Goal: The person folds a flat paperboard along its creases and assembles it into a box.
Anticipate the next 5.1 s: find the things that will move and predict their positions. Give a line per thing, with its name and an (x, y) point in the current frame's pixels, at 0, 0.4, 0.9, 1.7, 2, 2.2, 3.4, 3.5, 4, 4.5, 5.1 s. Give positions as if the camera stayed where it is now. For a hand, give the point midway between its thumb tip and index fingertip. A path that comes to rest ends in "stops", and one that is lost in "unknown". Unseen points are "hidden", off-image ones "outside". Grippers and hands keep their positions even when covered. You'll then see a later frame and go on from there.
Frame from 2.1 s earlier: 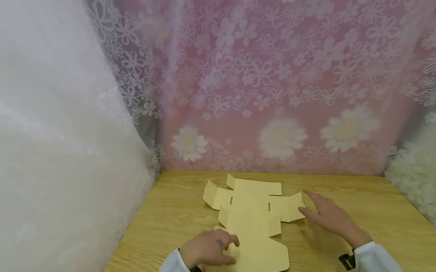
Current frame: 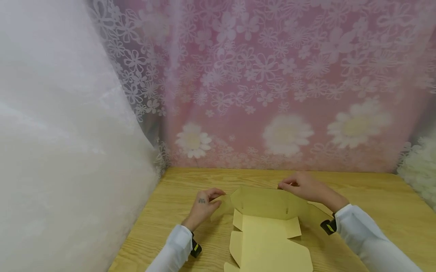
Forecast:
yellow paperboard box: (264, 228) (265, 232) (265, 232) (265, 234) (263, 234) (263, 233) (262, 236) stops
left hand: (227, 197) (228, 198) (239, 203) (243, 207) (235, 208) (223, 202) (237, 210) (238, 210) (249, 208) (249, 206) (247, 203)
right hand: (280, 186) (276, 203) (275, 205) stops

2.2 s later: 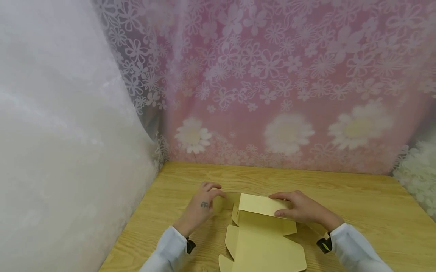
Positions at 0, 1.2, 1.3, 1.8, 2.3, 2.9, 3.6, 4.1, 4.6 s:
left hand: (222, 199) (236, 207) (237, 207) (248, 206) (249, 203) (246, 200) (251, 202) stops
right hand: (274, 204) (273, 204) (273, 204) (272, 205) (272, 203) (272, 203) (273, 204) (289, 209) (287, 212)

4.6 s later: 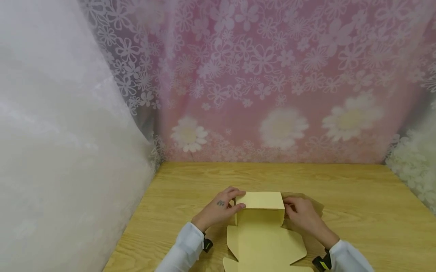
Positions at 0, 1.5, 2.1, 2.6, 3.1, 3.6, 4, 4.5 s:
yellow paperboard box: (262, 229) (261, 228) (262, 228) (262, 228) (260, 227) (261, 228) (262, 227) (268, 215)
left hand: (250, 199) (248, 198) (249, 198) (249, 199) (249, 199) (250, 200) (249, 198) (241, 191)
right hand: (285, 205) (291, 209) (282, 202) (277, 196) (278, 196) (279, 196) (279, 194) (303, 202)

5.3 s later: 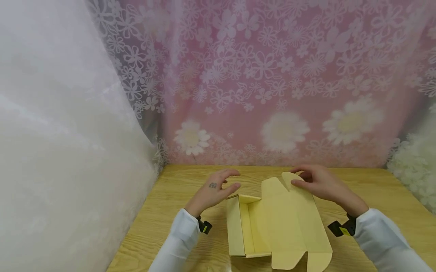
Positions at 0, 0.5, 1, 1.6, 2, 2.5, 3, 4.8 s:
yellow paperboard box: (276, 223) (271, 228) (268, 224) (264, 204) (267, 208) (266, 216) (265, 222) (266, 215)
left hand: (244, 180) (256, 190) (248, 191) (235, 192) (248, 199) (247, 208) (248, 217) (239, 196)
right hand: (291, 177) (266, 178) (271, 184) (302, 180) (293, 190) (290, 208) (289, 216) unknown

